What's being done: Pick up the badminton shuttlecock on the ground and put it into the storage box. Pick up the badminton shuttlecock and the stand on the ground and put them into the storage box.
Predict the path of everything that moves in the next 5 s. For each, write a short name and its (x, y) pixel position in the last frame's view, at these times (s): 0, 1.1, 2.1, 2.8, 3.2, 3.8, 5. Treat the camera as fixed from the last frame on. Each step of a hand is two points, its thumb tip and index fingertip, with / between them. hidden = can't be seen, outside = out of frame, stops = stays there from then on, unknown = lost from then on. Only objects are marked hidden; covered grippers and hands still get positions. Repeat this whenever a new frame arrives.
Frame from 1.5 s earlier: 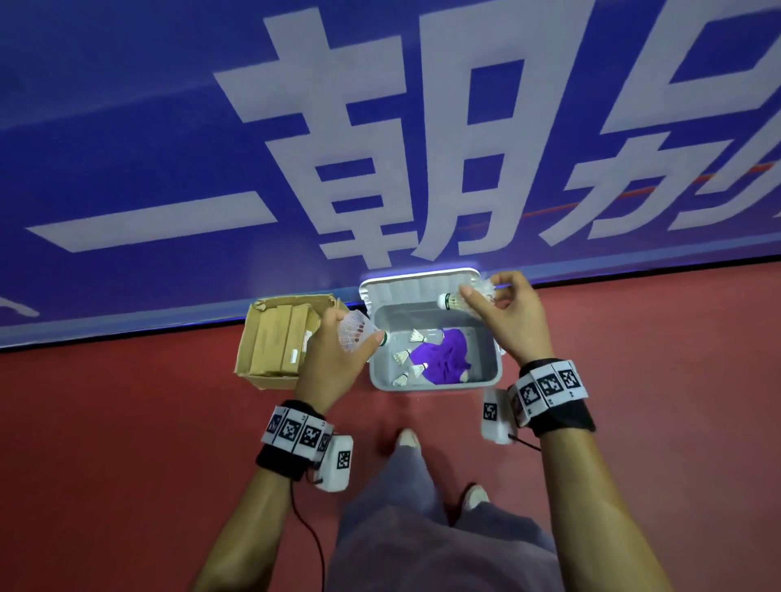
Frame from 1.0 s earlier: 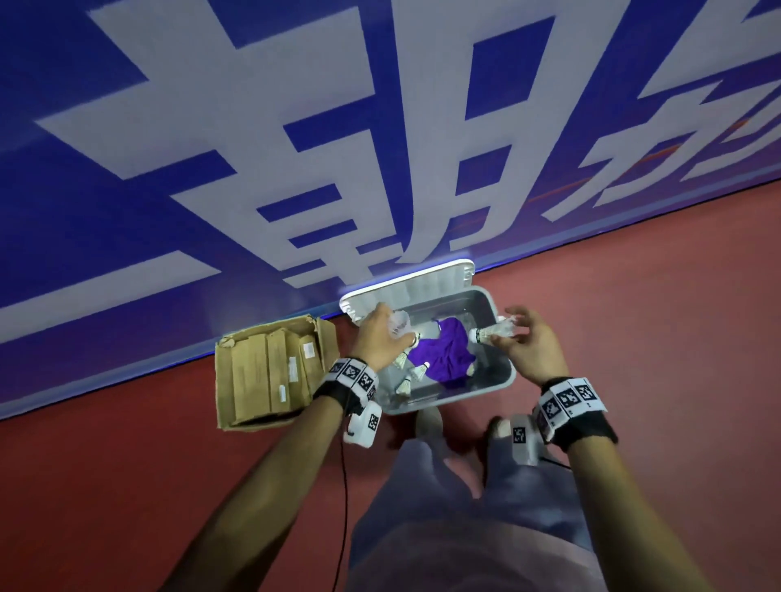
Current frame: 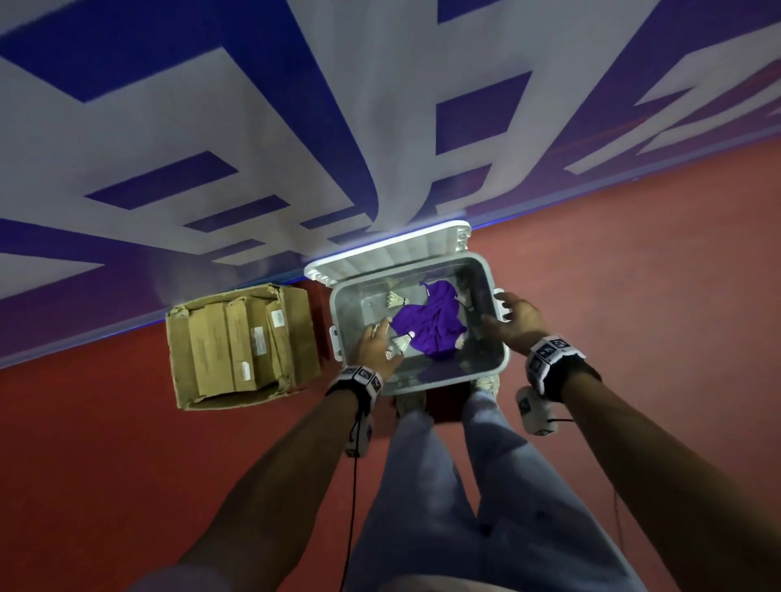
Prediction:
white plastic shuttlecock: (400, 344) outside hidden hidden hidden hidden hidden
left hand: (401, 354)/(386, 320) (355, 367)/(343, 250) unknown
right hand: (488, 322)/(496, 306) (715, 327)/(755, 221) unknown

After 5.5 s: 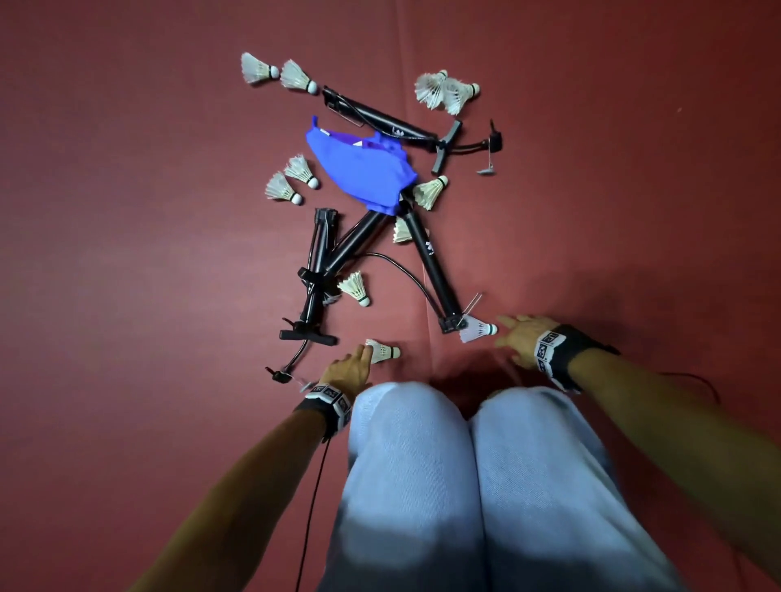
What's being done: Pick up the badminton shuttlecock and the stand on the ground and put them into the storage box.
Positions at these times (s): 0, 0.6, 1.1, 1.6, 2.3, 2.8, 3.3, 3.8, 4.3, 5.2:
white feather shuttlecock: (382, 352) (382, 358) (382, 399) hidden hidden hidden hidden hidden hidden hidden
white plastic shuttlecock: (477, 328) (500, 314) (599, 377) hidden hidden hidden hidden hidden hidden hidden
left hand: (372, 374)/(367, 346) (385, 367)/(368, 345) (406, 426)/(350, 380) unknown
right hand: (511, 356)/(493, 341) (516, 345)/(501, 330) (635, 392)/(643, 366) unknown

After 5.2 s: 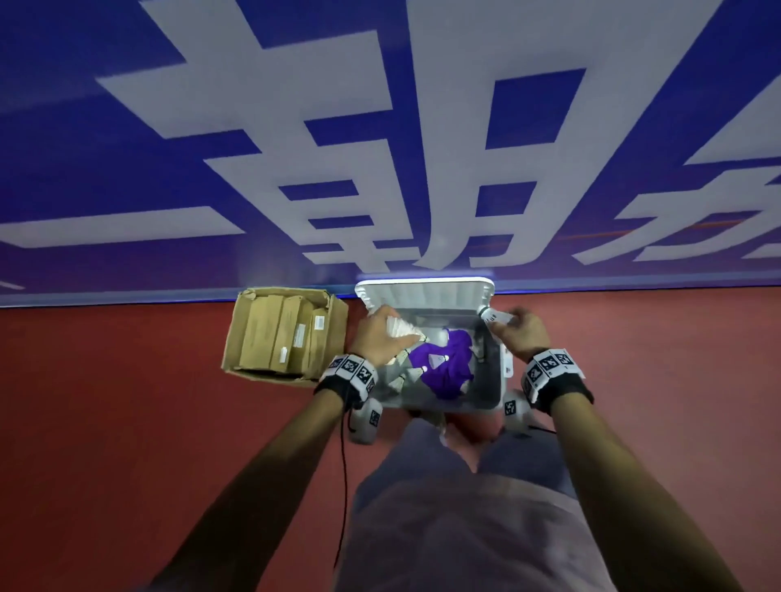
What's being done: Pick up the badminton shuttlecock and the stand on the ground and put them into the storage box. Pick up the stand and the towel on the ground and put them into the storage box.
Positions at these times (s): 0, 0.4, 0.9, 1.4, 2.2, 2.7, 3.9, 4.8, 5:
white feather shuttlecock: (403, 330) (406, 351) (410, 333) hidden hidden hidden hidden hidden hidden
white plastic shuttlecock: (498, 317) (484, 340) (502, 327) hidden hidden hidden hidden hidden hidden
left hand: (420, 340)/(398, 325) (411, 352)/(399, 343) (419, 351)/(413, 321) (413, 275)/(402, 251) (222, 428)/(183, 399) outside unknown
right hand: (486, 322)/(501, 318) (476, 341)/(490, 343) (492, 325)/(498, 324) (482, 258)/(487, 255) (307, 316)/(305, 294) outside unknown

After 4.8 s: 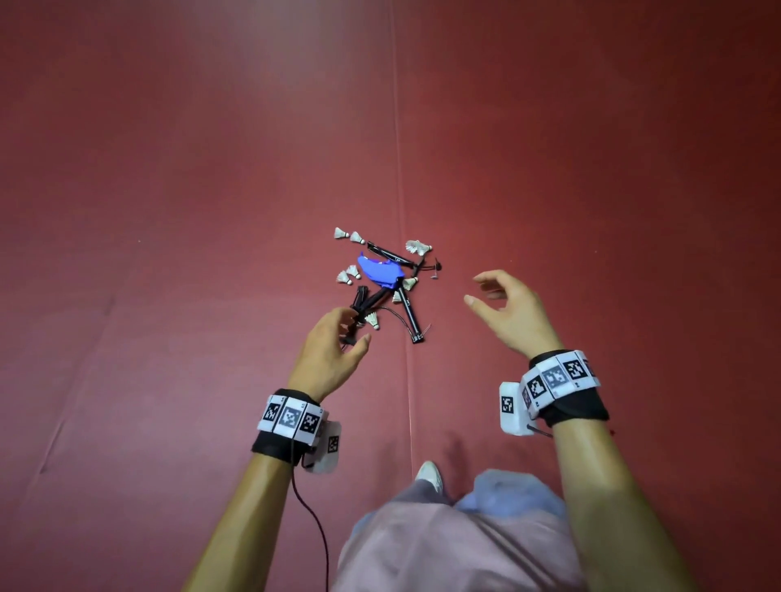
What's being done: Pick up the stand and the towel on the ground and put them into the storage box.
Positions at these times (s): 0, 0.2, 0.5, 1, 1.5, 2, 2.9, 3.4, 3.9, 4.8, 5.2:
black pump-like stand: (358, 305) (358, 305) (358, 305) (358, 305) (358, 305) (355, 306) (342, 301) (322, 251) (294, 226) outside outside
white feather shuttlecock: (372, 321) (372, 321) (372, 321) (372, 321) (372, 321) (381, 320) (380, 285) (357, 223) (331, 197) outside outside
left hand: (368, 336)/(358, 317) (355, 290)/(345, 275) (337, 229)/(327, 219) (332, 280)/(325, 274) (337, 333)/(336, 328) (341, 320)/(339, 323) (339, 310)/(333, 303) (317, 259)/(311, 256) (303, 237)/(293, 236) outside outside
right hand: (468, 298)/(474, 283) (441, 251)/(446, 240) (409, 192)/(411, 186) (381, 265)/(385, 261) (378, 314)/(374, 305) (375, 322)/(380, 316) (376, 287)/(381, 280) (347, 228)/(354, 217) (320, 200)/(327, 193) outside unknown

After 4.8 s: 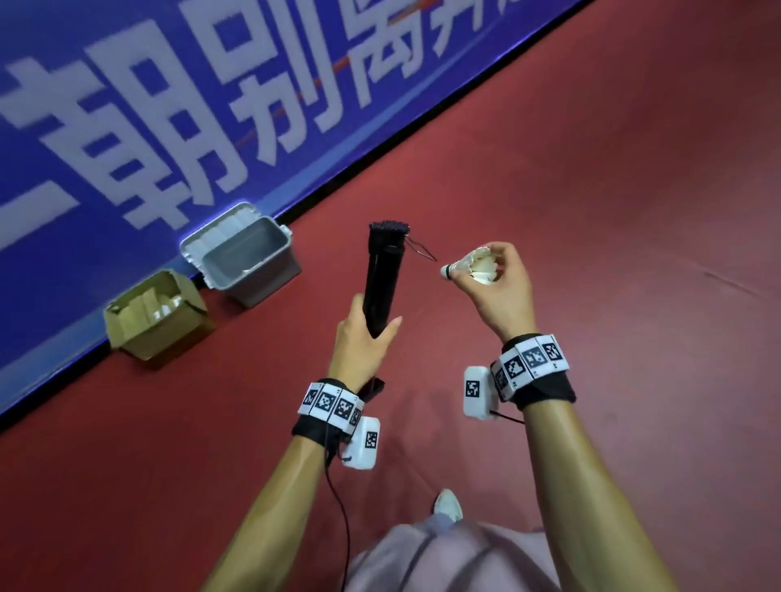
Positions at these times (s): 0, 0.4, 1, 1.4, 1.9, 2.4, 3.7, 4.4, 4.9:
black pump-like stand: (381, 287) (282, 276) (215, 209) (189, 197) (179, 179) (192, 199) (250, 255) (253, 262) (253, 262)
white feather shuttlecock: (471, 266) (311, 222) (235, 132) (204, 120) (198, 113) (205, 149) (222, 202) hidden hidden
left hand: (400, 318)/(378, 308) (281, 290)/(268, 288) (220, 199)/(210, 199) (191, 187)/(182, 184) (169, 160)/(162, 158) (168, 175)/(163, 172) (206, 226)/(210, 226) (94, 117)/(93, 117) (66, 112)/(59, 114)
right hand: (449, 271)/(478, 254) (303, 229)/(319, 212) (231, 137)/(247, 130) (197, 119)/(215, 119) (194, 113)/(207, 111) (205, 151)/(210, 147) (218, 202)/(225, 205) (129, 111)/(135, 110) (84, 94)/(83, 95)

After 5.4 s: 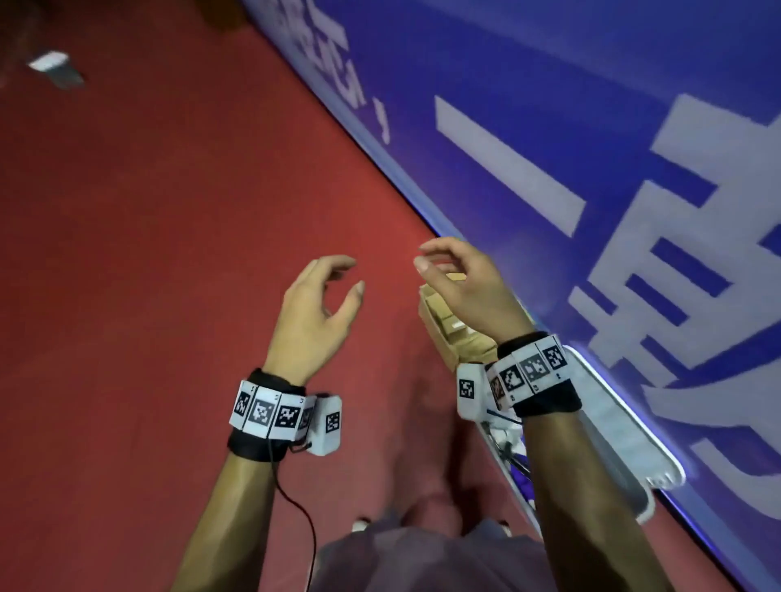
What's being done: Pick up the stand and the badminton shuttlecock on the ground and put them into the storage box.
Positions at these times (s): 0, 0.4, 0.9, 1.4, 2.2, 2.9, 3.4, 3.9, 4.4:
left hand: (360, 285)/(357, 266) outside outside outside outside outside outside outside outside
right hand: (418, 263)/(419, 254) (46, 369)/(51, 352) outside outside outside outside outside outside outside

